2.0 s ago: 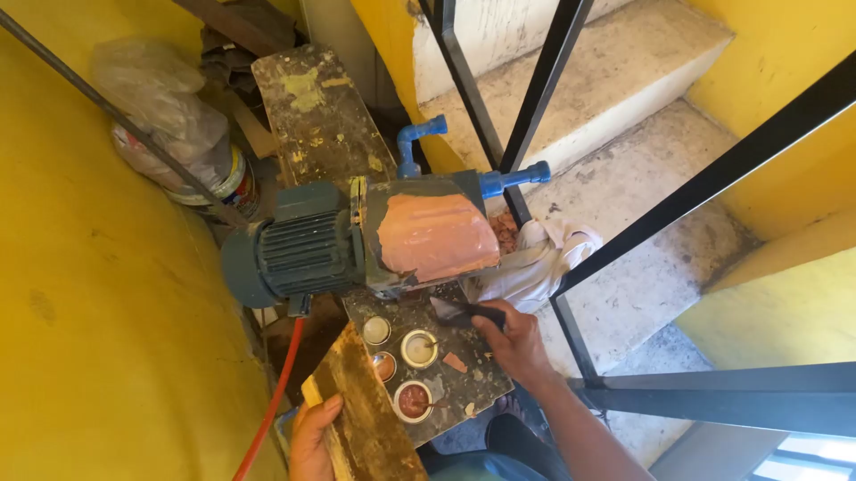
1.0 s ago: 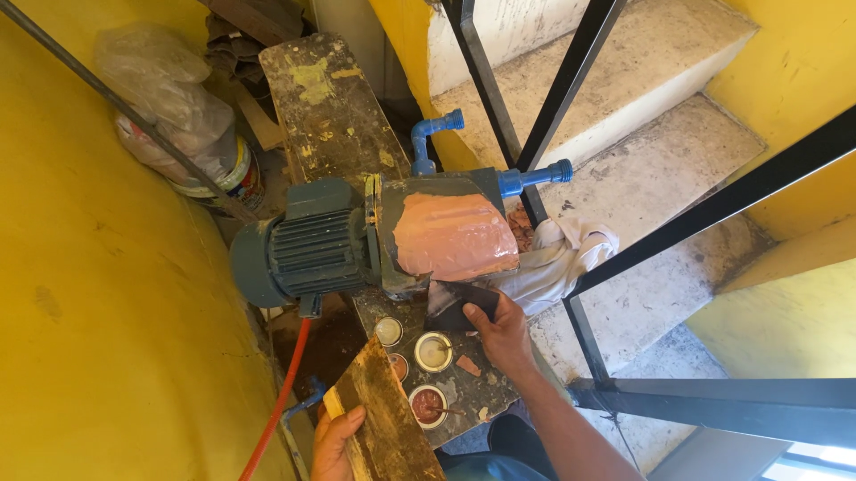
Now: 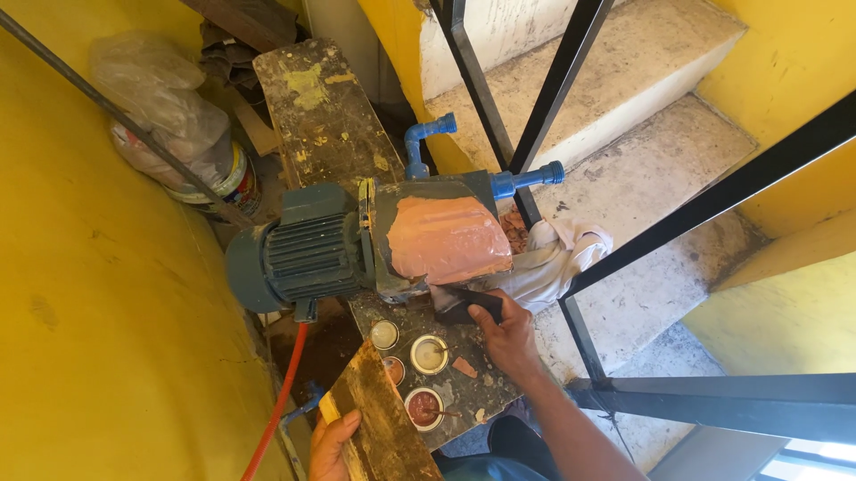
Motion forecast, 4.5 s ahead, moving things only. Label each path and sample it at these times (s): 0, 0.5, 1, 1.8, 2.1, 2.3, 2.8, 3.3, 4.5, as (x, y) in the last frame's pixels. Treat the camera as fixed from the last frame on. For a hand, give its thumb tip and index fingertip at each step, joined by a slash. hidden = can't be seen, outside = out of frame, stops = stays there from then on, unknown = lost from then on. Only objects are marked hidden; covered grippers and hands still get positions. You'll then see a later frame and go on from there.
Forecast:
small dark metal putty scraper: (464, 305) (518, 299) (466, 305) (501, 303) (513, 306) (486, 307) (485, 302) (503, 300) (492, 300)
wide rusty scraper with wooden grip: (376, 420) (377, 419) (384, 420) (392, 415) (393, 413) (395, 415) stops
left hand: (353, 413)/(352, 386) (354, 414)/(350, 383) (357, 415)/(356, 389) (366, 408)/(370, 385) (368, 406)/(371, 389) (370, 407)/(373, 391) (369, 411)/(375, 392) stops
right hand: (472, 308)/(478, 303) (526, 304)/(529, 300) (475, 309)/(480, 302) (510, 304)/(516, 298) (523, 311)/(527, 303) (495, 312)/(499, 302) (493, 304)/(499, 294) (513, 300)/(519, 290) (498, 298)/(505, 291)

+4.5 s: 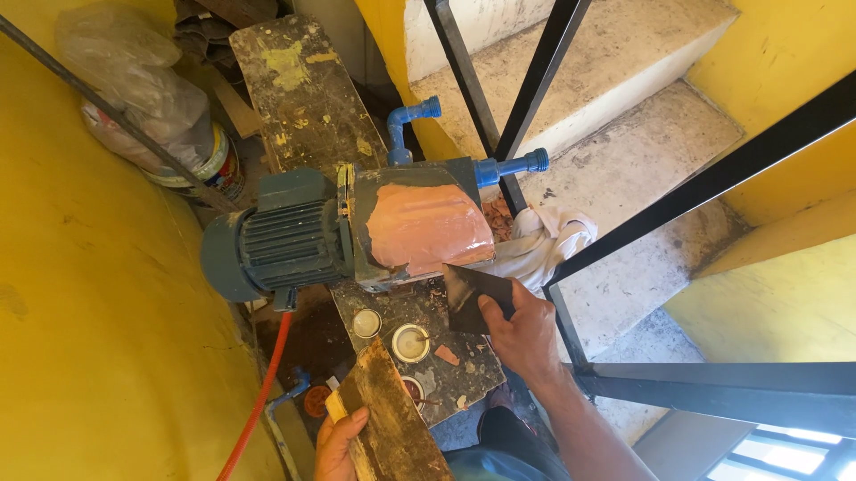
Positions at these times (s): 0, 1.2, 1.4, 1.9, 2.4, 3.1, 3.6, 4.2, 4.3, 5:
small dark metal putty scraper: (477, 299) (482, 306) (468, 300) (459, 300) (466, 295) (501, 291) (503, 302) (452, 299) (452, 302) (462, 293)
wide rusty scraper with wooden grip: (385, 418) (398, 412) (397, 413) (398, 413) (396, 411) (402, 408) stops
left hand: (360, 411)/(367, 388) (375, 407)/(385, 385) (373, 407)/(381, 381) (374, 407)/(380, 384) (372, 405)/(379, 381) (379, 403)/(385, 378) (379, 401)/(387, 380) (374, 405)/(382, 382) (372, 405)/(381, 383) (374, 397)/(382, 377)
right hand: (484, 297)/(492, 290) (493, 310)/(499, 302) (479, 302)/(480, 292) (467, 304)/(470, 294) (476, 296)/(480, 288) (509, 289)/(513, 281) (513, 304)/(518, 294) (460, 305)/(463, 294) (462, 307)/(462, 295) (472, 295)/(476, 287)

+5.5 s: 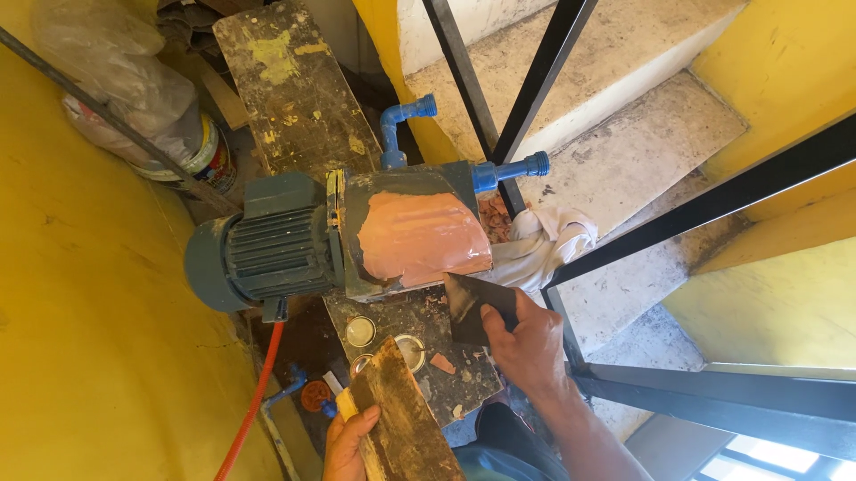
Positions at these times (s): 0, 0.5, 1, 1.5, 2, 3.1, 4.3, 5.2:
small dark metal putty scraper: (479, 307) (503, 305) (527, 306) (442, 310) (461, 304) (522, 299) (484, 304) (523, 300)
right hand: (487, 307)/(493, 300) (512, 300)/(516, 292) (536, 302)/(536, 295) (459, 320)/(458, 308) (472, 307)/(473, 299) (532, 296)/(535, 286) (493, 302)/(499, 291) (532, 297)/(529, 292)

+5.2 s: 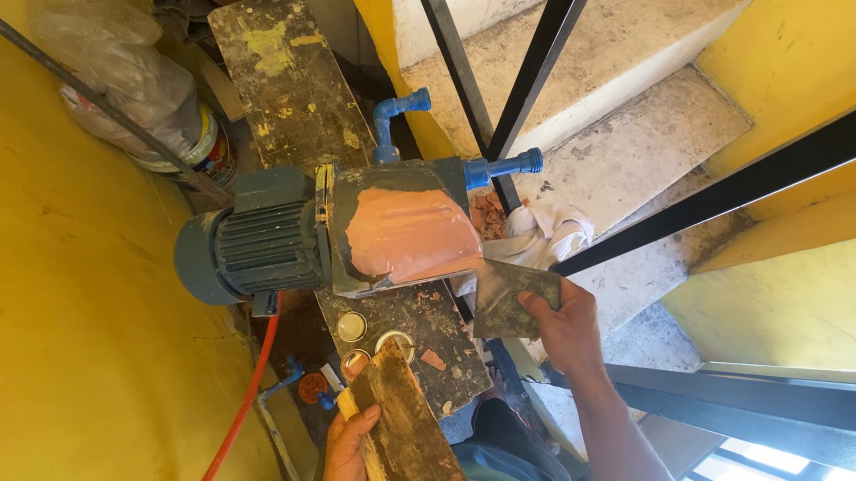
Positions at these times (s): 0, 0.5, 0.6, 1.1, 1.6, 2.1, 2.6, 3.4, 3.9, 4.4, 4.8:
small dark metal putty scraper: (515, 299) (549, 367) (534, 391) (486, 336) (511, 302) (551, 399) (528, 238) (510, 245) (502, 236) (494, 250) (486, 252)
wide rusty scraper with wooden grip: (397, 416) (450, 415) (475, 418) (418, 423) (416, 423) (503, 420) (423, 439) (475, 435) stops
left hand: (371, 408)/(380, 386) (425, 407)/(434, 379) (455, 409)/(473, 384) (392, 423)/(406, 392) (394, 421)/(403, 391) (479, 402)/(498, 375) (394, 426)/(403, 393) (445, 424)/(447, 393) (445, 424)/(445, 392) (446, 424)/(450, 394) (446, 426)/(451, 396)
right hand: (524, 297)/(522, 291) (566, 358)/(551, 338) (549, 379)/(527, 359) (493, 343)/(498, 334) (520, 306)/(527, 301) (547, 374)/(511, 343) (540, 235)/(531, 219) (510, 247)/(509, 228) (506, 234)/(502, 214) (502, 252)/(495, 233) (493, 252)/(490, 237)

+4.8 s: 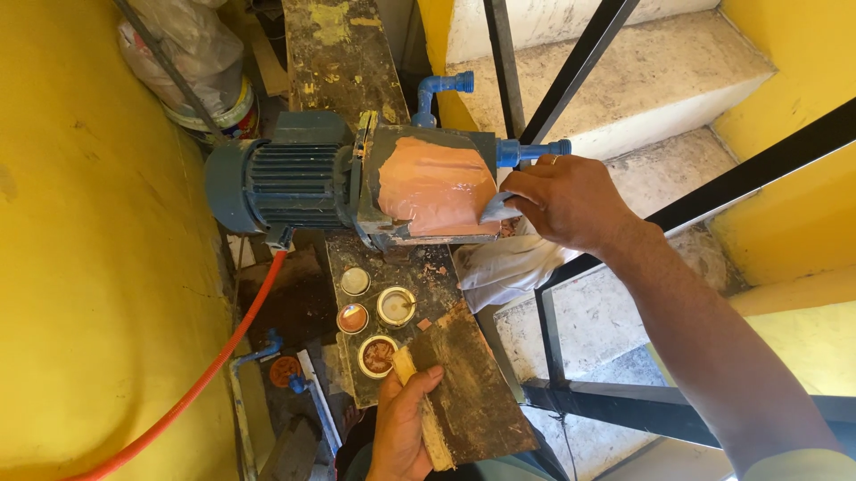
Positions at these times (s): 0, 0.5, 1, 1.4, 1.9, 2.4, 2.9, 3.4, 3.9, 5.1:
small dark metal putty scraper: (503, 206) (521, 181) (532, 283) (493, 218) (485, 221) (486, 200) (492, 171) (494, 142) (511, 264) (456, 220)
wide rusty scraper with wooden grip: (463, 387) (459, 382) (431, 379) (428, 376) (425, 378) (423, 377) (428, 383) (440, 385) (462, 362) (386, 365)
left hand: (434, 370)/(442, 345) (428, 365)/(436, 340) (402, 358)/(417, 328) (399, 359)/(410, 332) (394, 361)/(403, 334) (393, 361)/(404, 335) (397, 365)/(407, 340) (411, 371)/(417, 349) (432, 342)/(439, 311) (354, 353)/(365, 330)
right hand: (510, 206)/(509, 192) (529, 178)/(524, 162) (528, 288)/(521, 274) (507, 220)/(505, 210) (497, 225)/(495, 212) (492, 196)/(491, 181) (486, 166)/(484, 146) (485, 138)/(479, 110) (505, 243)/(490, 222) (472, 223)/(469, 208)

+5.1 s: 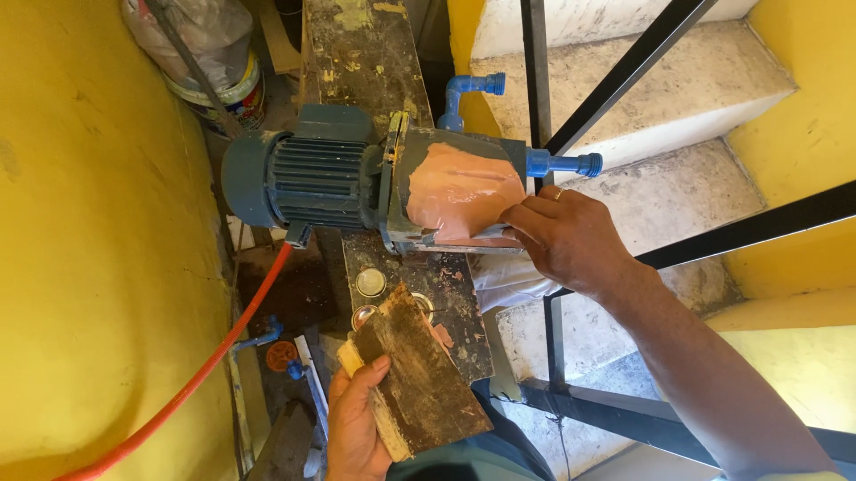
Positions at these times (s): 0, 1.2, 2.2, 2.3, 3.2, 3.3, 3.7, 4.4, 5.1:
small dark metal putty scraper: (495, 231) (505, 170) (507, 141) (509, 138) (505, 328) (509, 336) (520, 237) (464, 229) (482, 160)
wide rusty scraper with wooden grip: (412, 375) (408, 372) (413, 367) (412, 367) (455, 375) (453, 382) (380, 379) (376, 391) (373, 379)
left hand: (380, 362)/(390, 337) (378, 360)/(383, 339) (384, 362)/(388, 347) (384, 362)/(389, 345) (434, 348)/(443, 322) (428, 354)/(438, 327) (345, 364)/(354, 333) (345, 376)/(359, 348) (340, 368)/(348, 346)
right hand: (510, 235)/(510, 220) (498, 160)/(496, 131) (499, 132)/(494, 104) (498, 131)/(496, 100) (503, 305)/(488, 285) (508, 312)/(494, 301) (535, 240)/(535, 225) (479, 229)/(477, 216) (481, 146)/(485, 128)

